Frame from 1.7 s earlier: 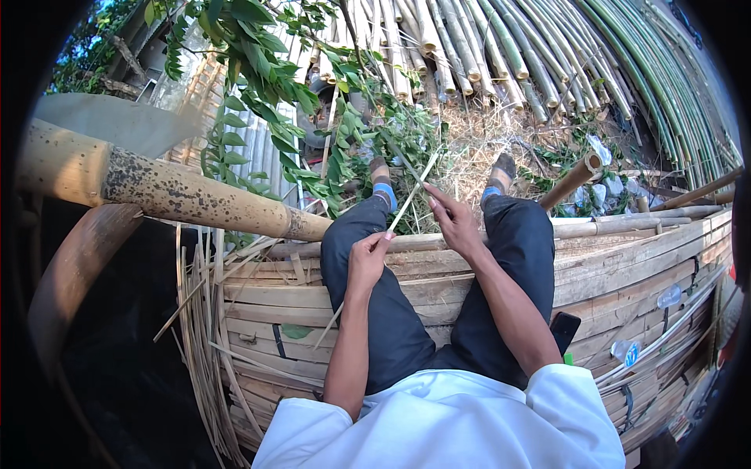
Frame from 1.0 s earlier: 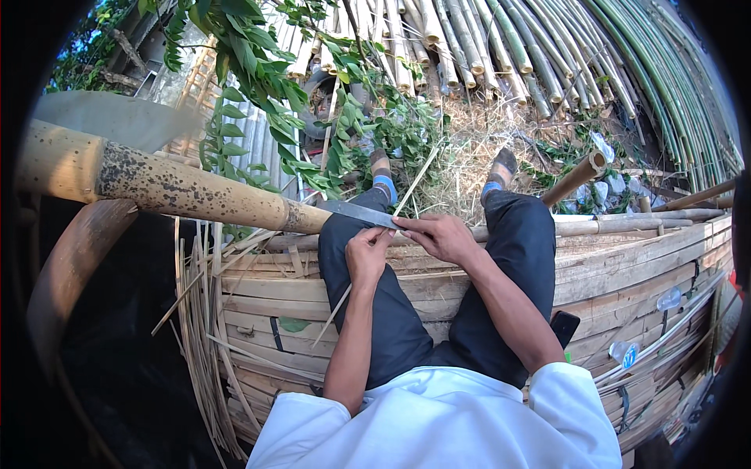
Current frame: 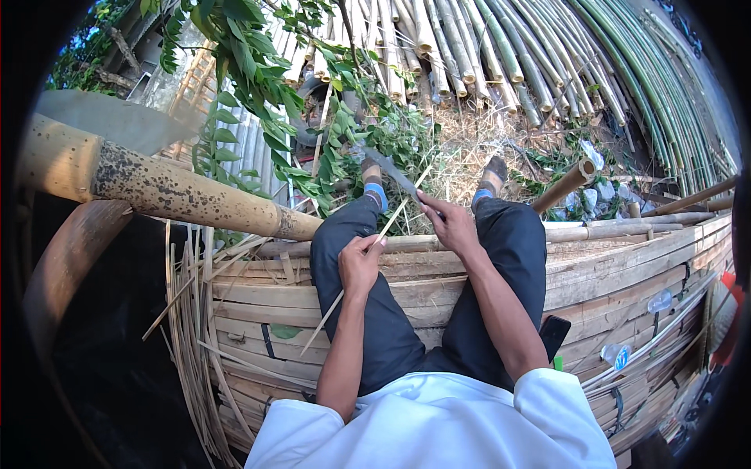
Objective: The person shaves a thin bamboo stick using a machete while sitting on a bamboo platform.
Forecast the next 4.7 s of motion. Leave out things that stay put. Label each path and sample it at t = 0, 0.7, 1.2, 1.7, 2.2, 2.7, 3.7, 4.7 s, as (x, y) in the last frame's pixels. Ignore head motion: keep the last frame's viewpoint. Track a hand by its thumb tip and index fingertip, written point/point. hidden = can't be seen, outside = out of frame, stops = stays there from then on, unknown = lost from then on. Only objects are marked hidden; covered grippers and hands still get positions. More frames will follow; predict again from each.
machete with black handle: (401, 181) (404, 172) (371, 214) (364, 238) (367, 237) (369, 235) (368, 233) (384, 215)
right hand: (420, 211)/(415, 196) (425, 201)/(422, 183) (405, 235)/(396, 217) (401, 252)/(389, 236) (402, 250)/(390, 234) (404, 248)/(392, 232) (406, 246)/(395, 231) (419, 228)/(412, 215)

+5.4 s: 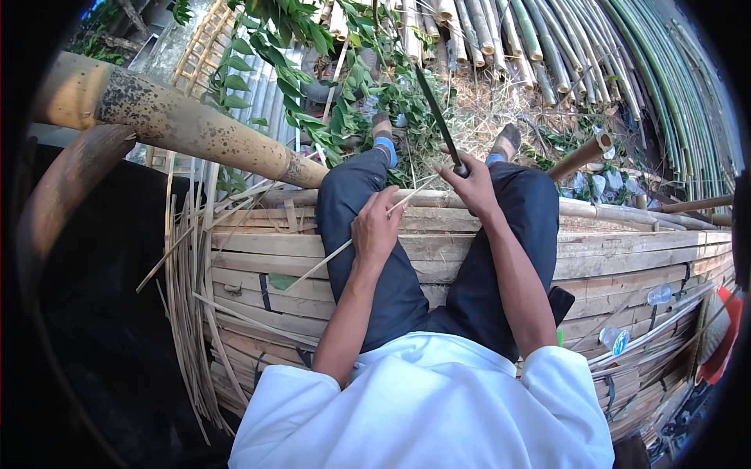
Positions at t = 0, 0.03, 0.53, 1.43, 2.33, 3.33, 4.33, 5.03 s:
thin bamboo stick: (360, 234) (359, 235) (338, 130) (405, 93) (426, 145) (430, 141) (405, 157) (408, 175)
machete with black handle: (441, 124) (431, 132) (450, 137) (467, 142) (402, 180) (413, 172) (403, 178) (428, 150)
left hand: (404, 201)/(396, 190) (403, 202)/(395, 188) (430, 157)/(436, 137) (414, 140)/(420, 145) (409, 187)/(407, 185) (401, 195)/(402, 187) (374, 236)/(375, 229) (359, 259)/(359, 253)
right hand: (437, 163)/(445, 151) (433, 169)/(442, 158) (439, 156)/(450, 177) (449, 151)/(441, 157) (427, 193)/(432, 184) (439, 185)/(443, 182) (429, 187)/(433, 184) (451, 168)/(458, 167)

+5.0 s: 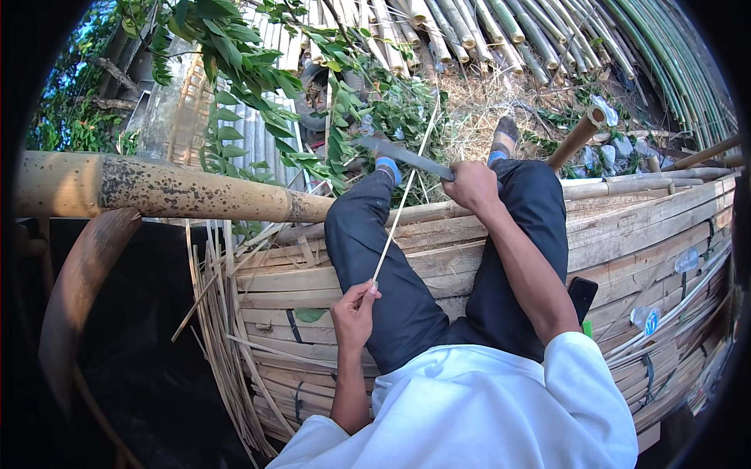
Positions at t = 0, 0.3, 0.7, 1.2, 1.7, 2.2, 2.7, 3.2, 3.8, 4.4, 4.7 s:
thin bamboo stick: (406, 193) (375, 191) (398, 192) (388, 191) (395, 178) (392, 197) (388, 196) (396, 201) (394, 194) (395, 200) (410, 197)
machete with black handle: (422, 163) (467, 118) (413, 173) (461, 156) (381, 239) (387, 235) (396, 203) (418, 150) (392, 250) (414, 158) (469, 143)
left hand: (372, 284)/(373, 278) (366, 279)/(370, 276) (372, 275)/(371, 270) (367, 275)/(371, 274) (383, 247)/(393, 255) (387, 253)/(397, 263) (383, 252)/(394, 262) (389, 265)/(399, 274) (392, 251)/(399, 260) (394, 255)/(401, 268) (406, 257)/(415, 267)
right hand: (449, 176)/(456, 174) (454, 158)/(456, 162) (441, 187)/(446, 180) (452, 160)/(456, 153) (413, 231)/(407, 208) (415, 231)/(411, 210) (426, 199)/(426, 184) (435, 176)/(440, 168) (417, 234)/(408, 218) (433, 183)/(435, 173) (443, 162)/(443, 167)

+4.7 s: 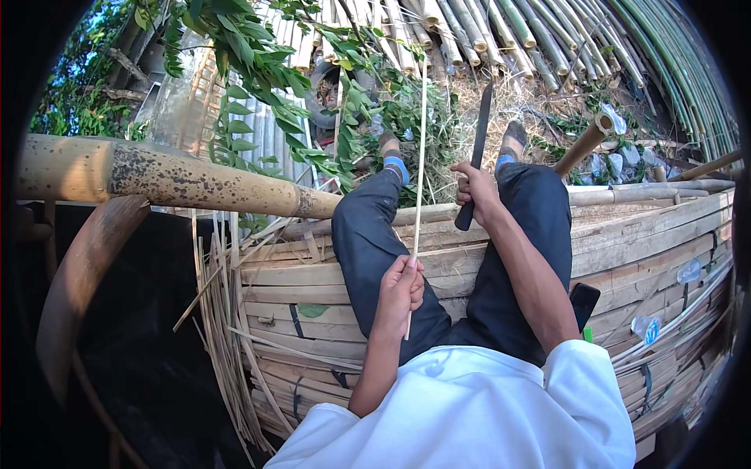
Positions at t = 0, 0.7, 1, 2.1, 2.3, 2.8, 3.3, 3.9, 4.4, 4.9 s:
thin bamboo stick: (419, 197) (413, 196) (403, 201) (417, 198) (425, 203) (409, 164) stops
machete with black handle: (479, 147) (434, 141) (402, 211) (427, 155) (452, 145) (387, 230) (393, 225) (424, 173) (414, 192) (407, 207)
left hand: (412, 256)/(420, 267) (401, 256)/(409, 268) (397, 261)/(402, 279) (408, 249)/(418, 243) (411, 252)/(420, 255) (390, 236)/(389, 236) (392, 239)/(388, 233) (394, 248)/(388, 242) (390, 245)/(387, 241) (392, 241)/(390, 239)
right hand: (452, 164)/(452, 169) (448, 177)/(449, 165) (428, 205)/(425, 191) (416, 192)/(420, 202) (425, 177)/(430, 189) (419, 232)/(422, 221) (426, 225)/(432, 222) (444, 196)/(457, 198) (439, 207)/(451, 206) (438, 212)/(449, 209)

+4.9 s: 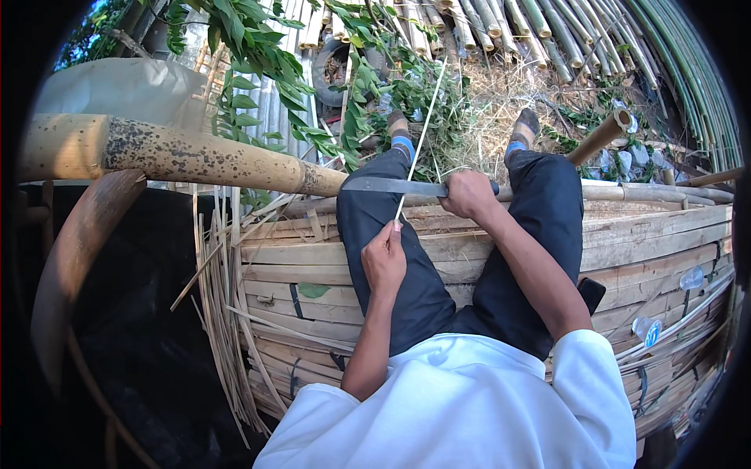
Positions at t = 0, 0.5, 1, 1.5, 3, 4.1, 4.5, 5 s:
thin bamboo stick: (419, 147) (418, 147) (414, 150) (409, 135) (429, 143) (427, 137) (421, 147) (431, 145)
machete with black handle: (413, 188) (413, 188) (437, 141) (401, 203) (418, 182) (417, 174) (435, 144) (417, 178)
left hand: (397, 222)/(394, 220) (398, 223)/(396, 220) (394, 225)/(393, 224) (386, 216)/(397, 229) (394, 225)/(399, 245) stops
right hand: (444, 194)/(456, 192) (444, 197)/(455, 195) (455, 170)/(468, 172) (432, 206)/(436, 198) (442, 183)/(451, 180) (440, 189)/(447, 185) (454, 169)/(463, 171) (444, 187)/(453, 186)

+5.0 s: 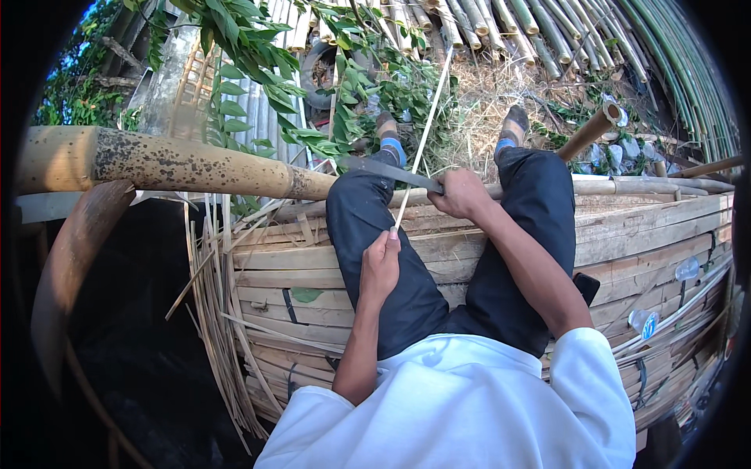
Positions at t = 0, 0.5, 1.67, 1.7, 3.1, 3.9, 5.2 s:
thin bamboo stick: (422, 143) (415, 147) (390, 139) (393, 138) (434, 147) (426, 140) (419, 140)
machete with black handle: (408, 177) (421, 155) (415, 173) (416, 169) (449, 174) (446, 168) (420, 165)
left hand: (392, 227)/(393, 247) (388, 228)/(393, 248) (422, 235)/(405, 236) (423, 235)/(405, 236) (442, 230)/(421, 232) (444, 231)/(429, 226) (410, 216)/(412, 218)
right hand: (436, 185)/(445, 185) (442, 175)/(453, 176) (501, 266)/(515, 235) (521, 269)/(536, 242) (567, 301)/(587, 285) (466, 207)/(475, 192) (445, 201)/(454, 198)

